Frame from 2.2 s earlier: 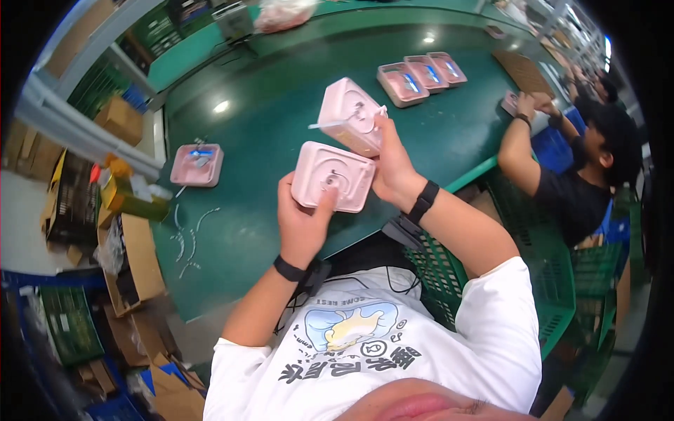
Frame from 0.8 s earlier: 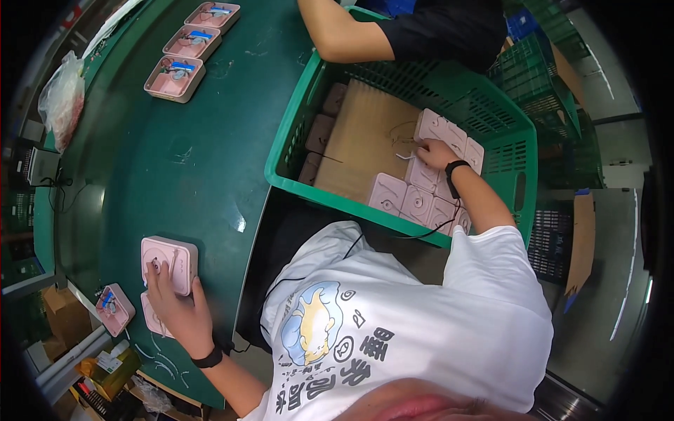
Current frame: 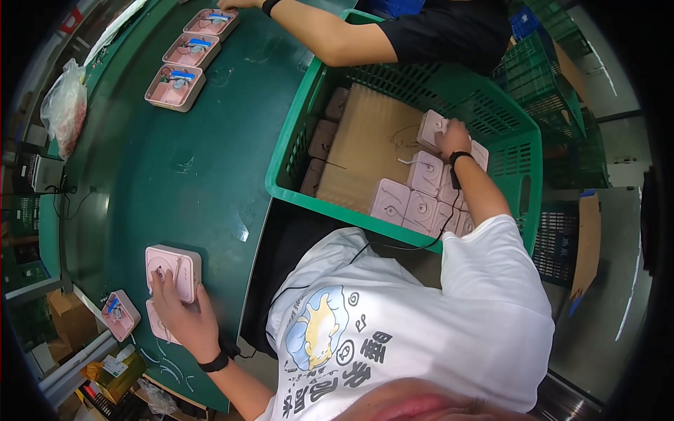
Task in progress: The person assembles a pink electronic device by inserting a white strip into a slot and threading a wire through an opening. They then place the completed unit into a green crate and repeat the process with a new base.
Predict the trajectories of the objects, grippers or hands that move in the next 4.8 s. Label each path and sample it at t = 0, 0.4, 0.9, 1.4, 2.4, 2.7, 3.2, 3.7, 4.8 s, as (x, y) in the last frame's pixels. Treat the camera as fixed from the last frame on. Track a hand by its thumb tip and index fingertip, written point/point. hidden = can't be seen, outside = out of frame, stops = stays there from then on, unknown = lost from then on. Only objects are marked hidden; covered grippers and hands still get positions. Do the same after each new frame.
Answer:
pink plastic device housing: (174, 273) (173, 273) (172, 273) (173, 274) (174, 274) (172, 272) (170, 274) (162, 302) (173, 307)
pink plastic device housing: (434, 129) (436, 131) (431, 131) (425, 136) (400, 160) (398, 151) (334, 104) (164, 246) (173, 258)
pink plastic device housing: (427, 173) (427, 173) (427, 173) (427, 173) (429, 170) (423, 172) (404, 146) (191, 195) (192, 210)
right hand: (434, 136)/(442, 132) (448, 138)/(455, 130) (436, 138)/(441, 132) (426, 139)/(428, 136) (408, 177)/(417, 170) (407, 162)/(415, 158) (377, 116)/(384, 116) (183, 222)/(181, 210) (172, 203)/(167, 202)

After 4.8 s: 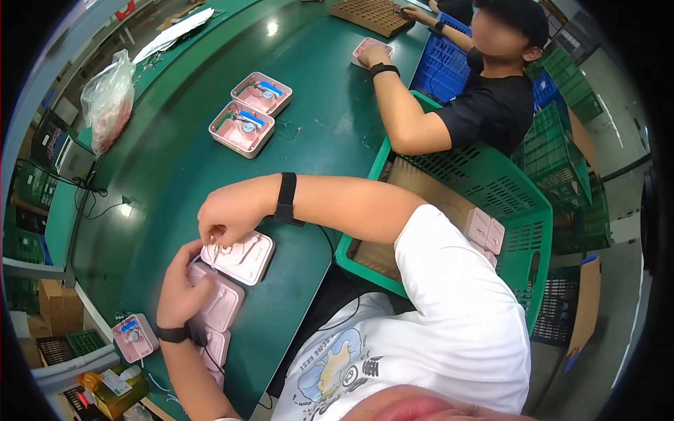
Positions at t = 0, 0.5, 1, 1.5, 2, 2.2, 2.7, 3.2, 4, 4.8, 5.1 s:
pink plastic device housing: (240, 255) (239, 250) (246, 241) stops
left hand: (206, 275)/(203, 244) (208, 273)/(197, 245) (223, 262)/(207, 243) (226, 260)/(212, 243) (224, 257)/(210, 241) (225, 257)/(210, 241) (225, 258)/(211, 242) (225, 259)/(210, 244) (217, 255)/(208, 252) (222, 261)/(221, 258) (225, 255)/(221, 254)
right hand: (222, 244)/(215, 241) (226, 236)/(217, 228) (237, 227)/(231, 219) (239, 229)/(230, 223) (243, 231)/(235, 228) (243, 229)/(236, 226) (238, 231)/(231, 224) (235, 232)/(222, 224) (230, 233)/(214, 223) (240, 235)/(225, 244) (240, 234)/(228, 243)

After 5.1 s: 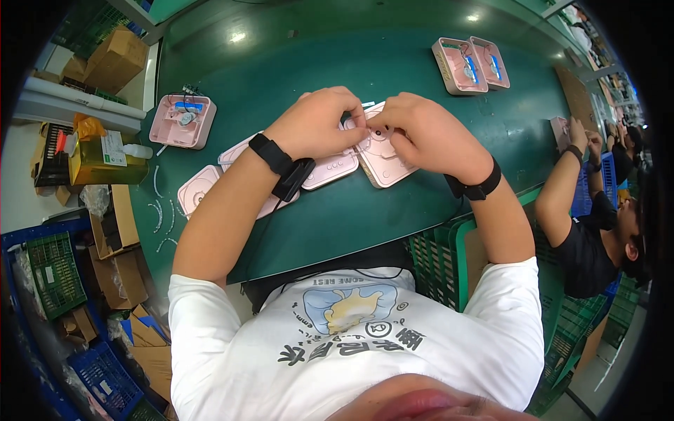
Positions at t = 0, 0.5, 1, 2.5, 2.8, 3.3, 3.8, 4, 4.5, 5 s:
pink plastic device housing: (385, 147) (384, 148) (383, 149) (393, 149) (396, 152) (401, 154) (398, 116) (399, 116) (398, 113) (394, 111)
left hand: (362, 134)/(355, 129) (367, 130)/(356, 127) (369, 131)/(355, 125) (384, 148)/(359, 127) (385, 150)/(360, 132) (392, 144)/(363, 132) (385, 108)/(386, 101) (383, 113)/(384, 109) (381, 113)/(378, 108) (391, 111)/(378, 95)
right hand: (398, 133)/(379, 128) (362, 150)/(386, 146) (380, 148)/(387, 143) (404, 145)/(405, 134) (405, 143)/(399, 132) (399, 140)/(397, 131) (405, 111)/(417, 109) stops

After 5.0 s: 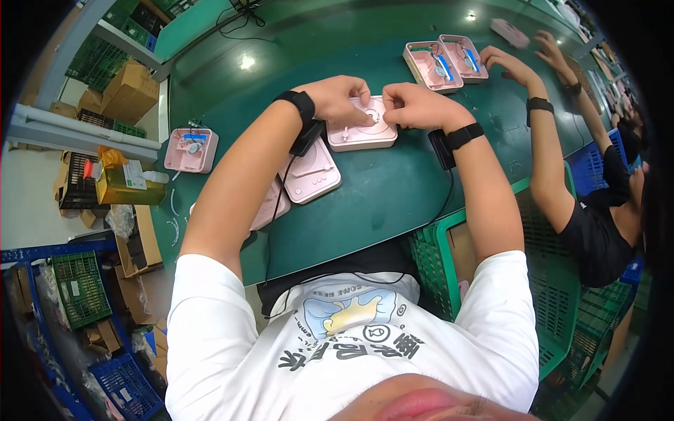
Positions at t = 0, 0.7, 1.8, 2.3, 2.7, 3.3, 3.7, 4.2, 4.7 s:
pink plastic device housing: (361, 123) (358, 97) (460, 73) stops
left hand: (371, 124)/(361, 111) (341, 65)/(341, 73) (292, 149)/(293, 136) (294, 143)/(294, 140) (293, 144)/(293, 138) (292, 144)/(292, 139) (293, 144)/(294, 140) (292, 145)/(292, 141) (287, 147)/(288, 143)
right hand: (383, 121)/(395, 115) (367, 95)/(376, 89) (406, 76)/(414, 68) (305, 142)/(307, 128) (307, 139)/(311, 130) (316, 143)/(321, 131) (318, 140)/(315, 129) (312, 160)/(305, 149) (311, 153)/(304, 148)

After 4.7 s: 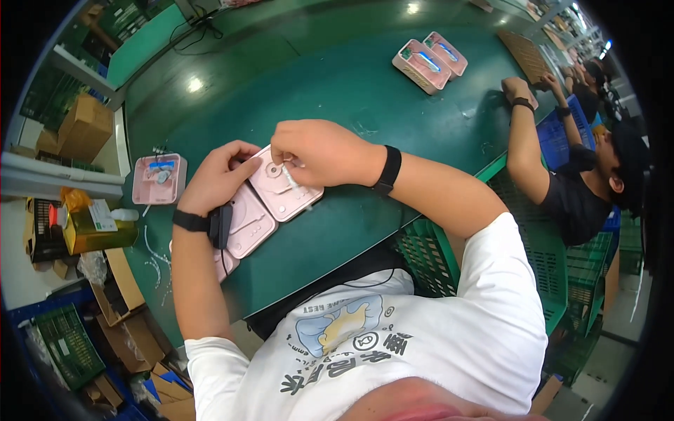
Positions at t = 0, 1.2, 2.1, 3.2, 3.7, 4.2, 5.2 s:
left hand: (260, 161)/(260, 157) (259, 159)/(259, 154) (265, 158)/(262, 154) (264, 157)/(258, 150) (254, 181)/(250, 177) (282, 218)/(269, 181) (294, 220)/(269, 171)
right hand: (289, 163)/(281, 159) (295, 169)/(287, 164) (294, 163)/(289, 155) (283, 156)/(272, 129) (292, 162)/(272, 160) (282, 168)/(274, 168) (297, 170)/(294, 161)

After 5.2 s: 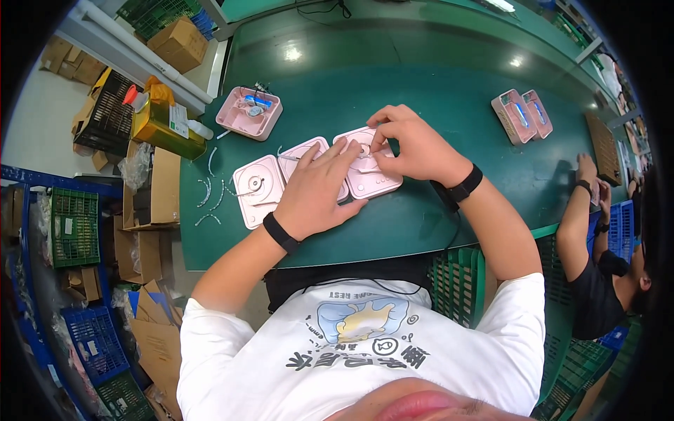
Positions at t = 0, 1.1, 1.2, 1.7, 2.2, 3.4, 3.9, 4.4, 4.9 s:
pink plastic device housing: (259, 191) (259, 191) (259, 191) (259, 191) (259, 191) (259, 191) (262, 173) (278, 158) (289, 145)
pink plastic device housing: (311, 169) (311, 169) (311, 169) (311, 169) (311, 169) (351, 190) (350, 181) stops
pink plastic device housing: (369, 163) (378, 156) (379, 156) (380, 159) (381, 158) (504, 125) stops
left hand: (359, 200)/(357, 147) (376, 165)/(377, 156) (376, 159)/(373, 157) (378, 157)/(370, 150) (382, 176)/(378, 127) (356, 218)/(344, 143) (313, 214)/(291, 160) (351, 219)/(327, 150) (304, 182)/(307, 142)
right hand: (380, 157)/(381, 149) (398, 158)/(412, 149) (397, 160)/(413, 152) (396, 162)/(411, 153) (399, 158)/(402, 141) (363, 162)/(365, 146) (368, 152)/(368, 145) (356, 166)/(355, 156) (377, 166)/(373, 156)

